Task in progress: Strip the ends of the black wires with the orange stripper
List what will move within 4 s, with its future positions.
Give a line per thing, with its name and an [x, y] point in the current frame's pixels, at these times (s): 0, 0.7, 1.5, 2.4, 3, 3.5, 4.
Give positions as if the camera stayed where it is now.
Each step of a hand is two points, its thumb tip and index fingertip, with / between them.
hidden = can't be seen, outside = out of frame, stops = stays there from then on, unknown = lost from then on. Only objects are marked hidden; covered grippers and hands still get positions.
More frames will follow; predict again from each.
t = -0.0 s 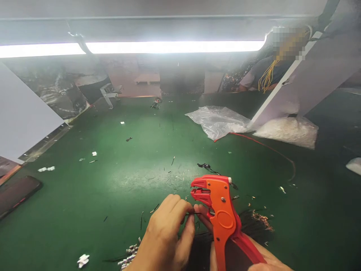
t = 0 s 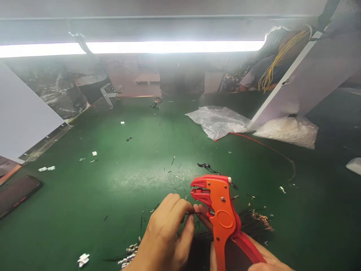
orange and red wire stripper: [222, 214] [228, 214] [223, 215] [221, 225] [219, 225] [219, 223] [224, 216]
thin black wire: [193, 213] [183, 203] [194, 217] [204, 232] [203, 235] [205, 234] [198, 220]
left hand: [186, 213]/[195, 221] [172, 209]/[181, 209] [177, 220]/[189, 223] [193, 233]/[202, 247] [192, 238]/[200, 254] [194, 236]/[200, 255] [186, 223]/[196, 232]
right hand: [231, 256]/[208, 249] outside/[209, 215] outside/[204, 247] outside/[204, 254] outside/[208, 268] [229, 270]/[213, 267] [236, 265]/[213, 257]

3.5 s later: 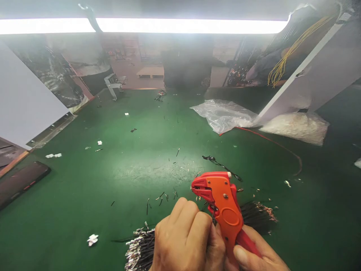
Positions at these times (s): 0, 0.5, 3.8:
orange and red wire stripper: [227, 209] [232, 203] hidden
thin black wire: [214, 218] [208, 205] [196, 202]
left hand: [203, 220]/[209, 237] [195, 208]/[206, 216] [193, 198]/[197, 213]
right hand: [238, 252]/[220, 250] [246, 247]/[220, 241] unknown

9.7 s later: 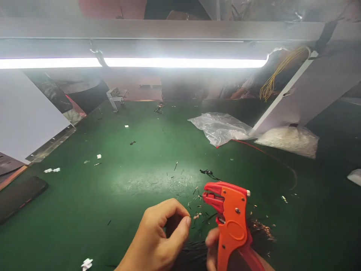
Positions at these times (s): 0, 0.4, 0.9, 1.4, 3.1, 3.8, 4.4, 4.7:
orange and red wire stripper: hidden [246, 211] [239, 212] [236, 222] [206, 260] stops
thin black wire: [192, 218] [200, 223] [197, 218] [201, 216] [215, 213] stops
left hand: [187, 215]/[184, 233] [193, 223]/[199, 236] [197, 224]/[200, 241] [193, 220]/[208, 217] [188, 217]/[193, 227] [209, 237]/[213, 244] [184, 210]/[190, 218] [188, 214]/[202, 207]

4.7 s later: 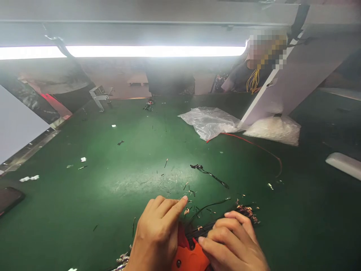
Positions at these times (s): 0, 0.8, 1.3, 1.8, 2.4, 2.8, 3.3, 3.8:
orange and red wire stripper: [192, 256] [192, 256] [192, 256] [192, 256] [195, 259] [222, 220] [207, 225] [200, 240]
thin black wire: hidden hidden [184, 220] [157, 216] [153, 232] [161, 219] [173, 231] [185, 241]
left hand: [175, 211]/[189, 204] [206, 244]/[205, 248] [175, 225]/[179, 243] [154, 226]/[157, 241] [151, 240]/[153, 250] [154, 231]/[162, 229] [167, 236]/[173, 258] [177, 248]/outside

